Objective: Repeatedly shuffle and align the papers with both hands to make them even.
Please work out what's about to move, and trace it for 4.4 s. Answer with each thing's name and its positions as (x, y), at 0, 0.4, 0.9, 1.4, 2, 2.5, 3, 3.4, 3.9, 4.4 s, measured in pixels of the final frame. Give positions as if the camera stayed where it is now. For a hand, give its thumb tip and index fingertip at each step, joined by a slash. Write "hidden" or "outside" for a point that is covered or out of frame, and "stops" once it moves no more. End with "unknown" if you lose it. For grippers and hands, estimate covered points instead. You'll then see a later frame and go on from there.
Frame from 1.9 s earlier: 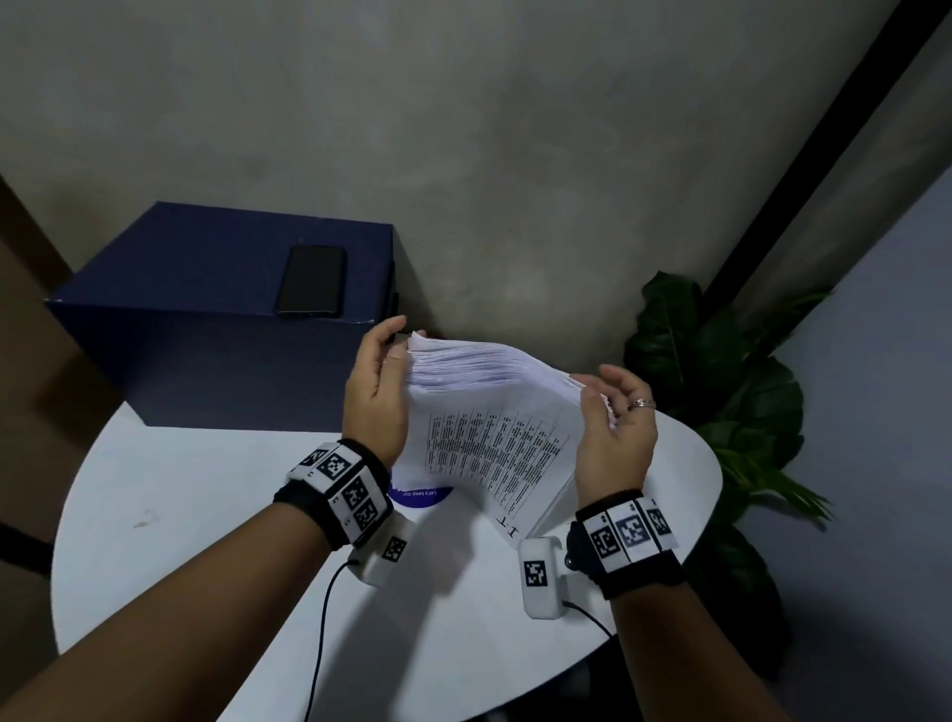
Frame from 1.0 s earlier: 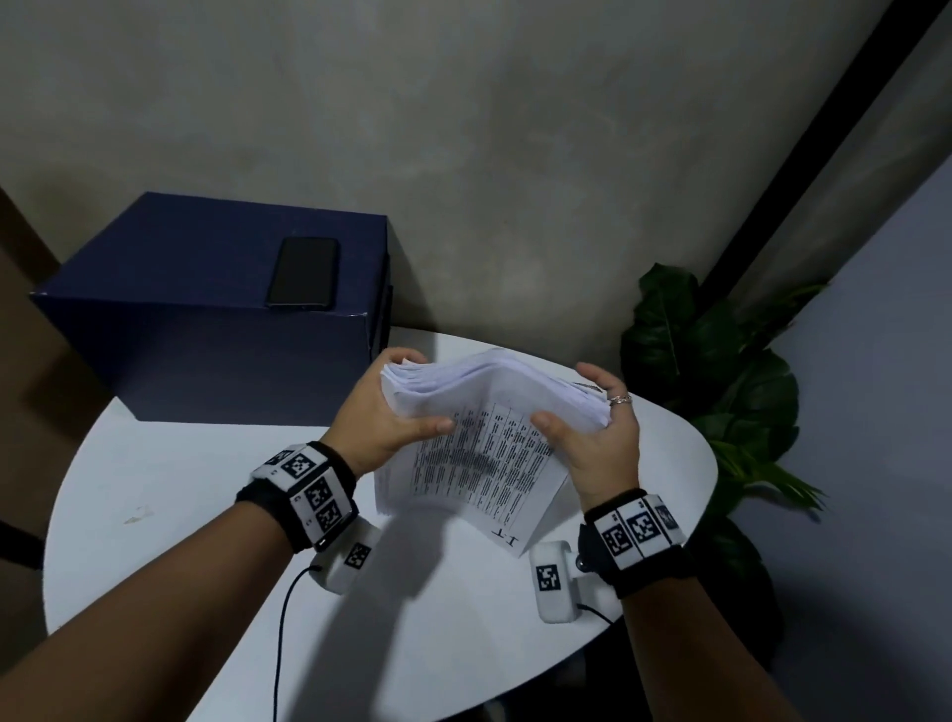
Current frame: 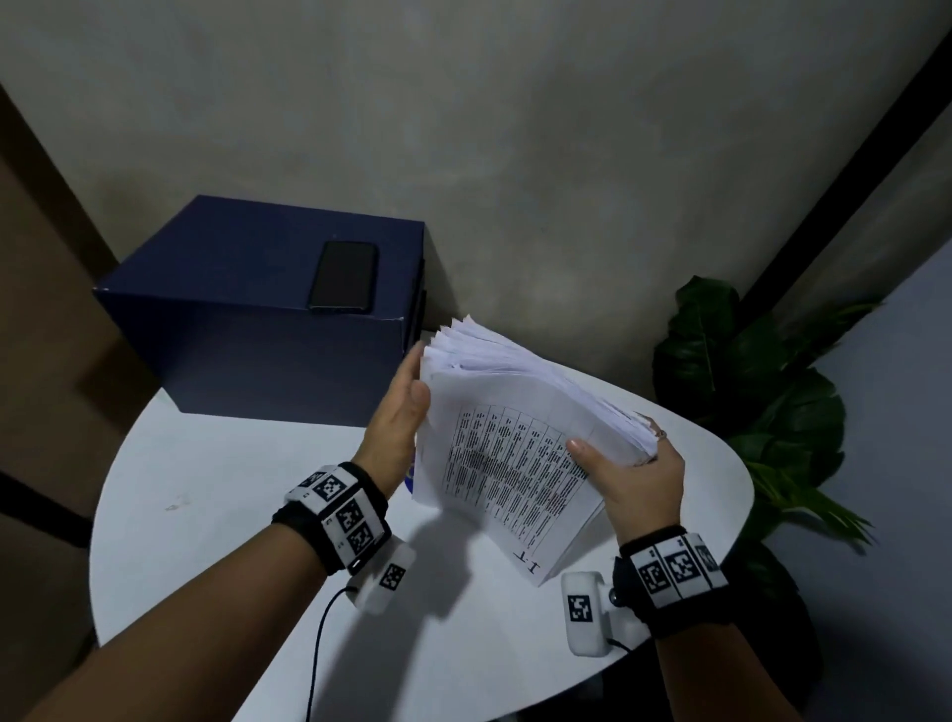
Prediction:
stack of printed white papers: (521, 447) (526, 452) (528, 454) (529, 450) (521, 468) (527, 457) (526, 453) (519, 427) (519, 416) (493, 486)
left hand: (436, 370)/(444, 346) (474, 368)/(434, 318) (463, 367)/(466, 354) (465, 360)/(455, 328) (488, 438)/(462, 382) (463, 396)/(457, 364) (478, 418)/(444, 382) (509, 381)/(498, 382) (414, 412)/(405, 394) (407, 478)/(397, 460)
right hand: (571, 444)/(604, 416) (578, 443)/(607, 413) (590, 428)/(605, 414) (614, 404)/(647, 388) (572, 441)/(615, 404) (597, 437)/(626, 417) (565, 446)/(588, 440) (565, 405)/(580, 380) (593, 454)/(613, 438) (584, 493)/(607, 471)

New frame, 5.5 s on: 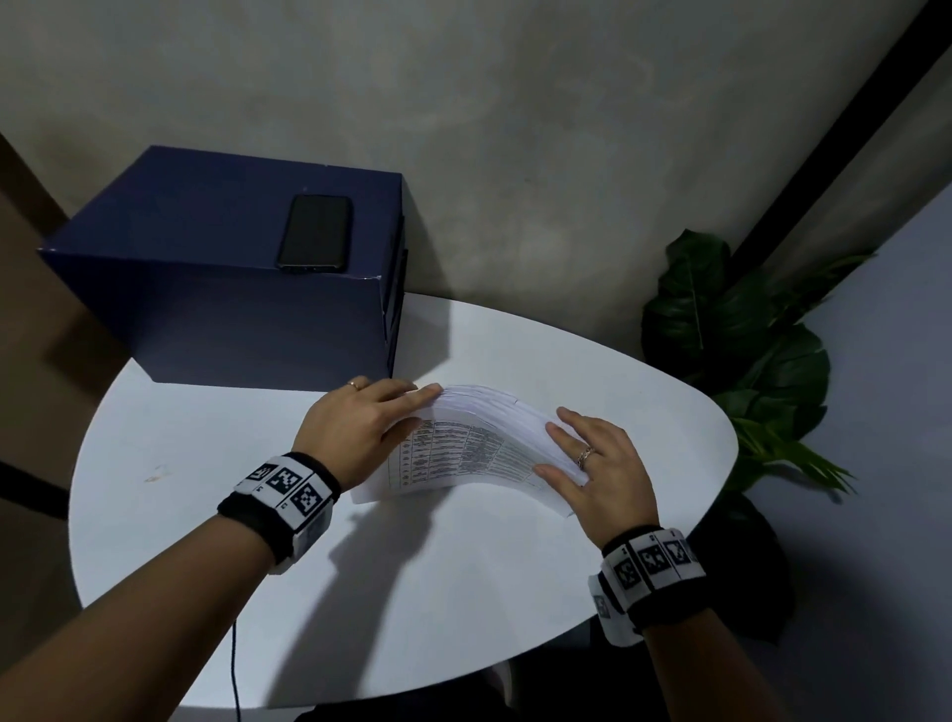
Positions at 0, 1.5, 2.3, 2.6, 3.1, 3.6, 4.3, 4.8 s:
stack of printed white papers: (476, 442) (480, 456) (499, 405) (502, 407) (500, 402) (506, 404) (506, 392) (506, 371)
left hand: (417, 418)/(434, 389) (474, 419)/(472, 394) (435, 381)/(422, 361) (437, 339)/(426, 304) (378, 314)/(427, 312) (458, 394)/(421, 296) (500, 354)/(490, 306) (403, 352)/(399, 338)
right hand: (541, 464)/(549, 428) (556, 415)/(554, 404) (558, 411)/(584, 387) (542, 406)/(586, 369) (540, 412)/(576, 390) (557, 407)/(584, 404) (544, 375)/(554, 377) (593, 385)/(612, 378)

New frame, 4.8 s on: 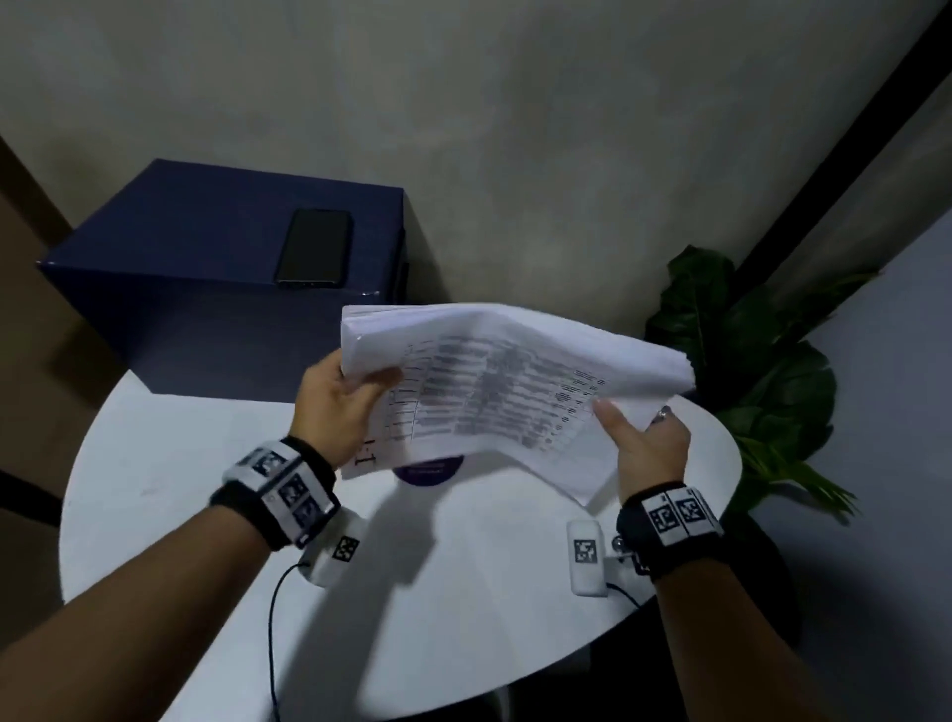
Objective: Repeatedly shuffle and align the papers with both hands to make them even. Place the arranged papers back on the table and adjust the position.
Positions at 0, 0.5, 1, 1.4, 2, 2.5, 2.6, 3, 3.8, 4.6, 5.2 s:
stack of printed white papers: (503, 390) (495, 429) (464, 518) (472, 496) (489, 445) (488, 443) (489, 443) (495, 437) (477, 518) (506, 407) (490, 497)
left hand: (399, 371)/(394, 356) (394, 440)/(393, 419) (384, 469)/(372, 475) (382, 478)/(380, 472) (400, 414)/(395, 392) (384, 399)/(402, 383) (404, 410)/(413, 379) (402, 425)/(403, 402) (400, 492)/(381, 498) (408, 449)/(388, 427) (400, 490)/(382, 461)
right hand: (592, 405)/(612, 398) (575, 471)/(595, 464) (568, 506)/(584, 498) (567, 503)/(572, 499) (593, 450)/(611, 442) (563, 462)/(587, 423) (568, 466)/(594, 420) (576, 464)/(592, 459) (578, 524)/(587, 520) (606, 464)/(620, 446) (581, 515)/(599, 503)

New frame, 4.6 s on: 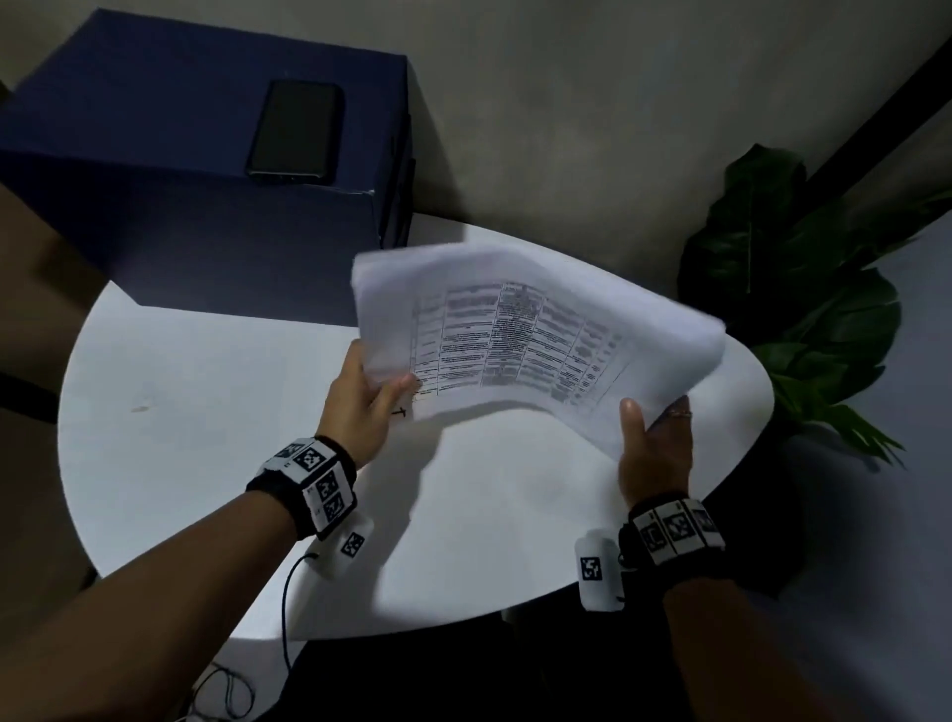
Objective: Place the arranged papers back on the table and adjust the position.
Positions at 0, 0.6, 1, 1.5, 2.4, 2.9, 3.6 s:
stack of printed white papers: (521, 335) (499, 428) (503, 408) (511, 393) (494, 443) (493, 440) (538, 332)
left hand: (410, 378)/(388, 352) (404, 418)/(385, 386) (404, 402)/(392, 383) (414, 395)/(409, 361) (418, 431)/(397, 412) (411, 448)/(384, 424) (481, 332)/(452, 330)
right hand: (630, 402)/(647, 383) (594, 451)/(614, 438) (604, 425)/(612, 424) (588, 421)/(609, 417) (586, 452)/(605, 437) (591, 460)/(616, 456) (648, 340)/(646, 332)

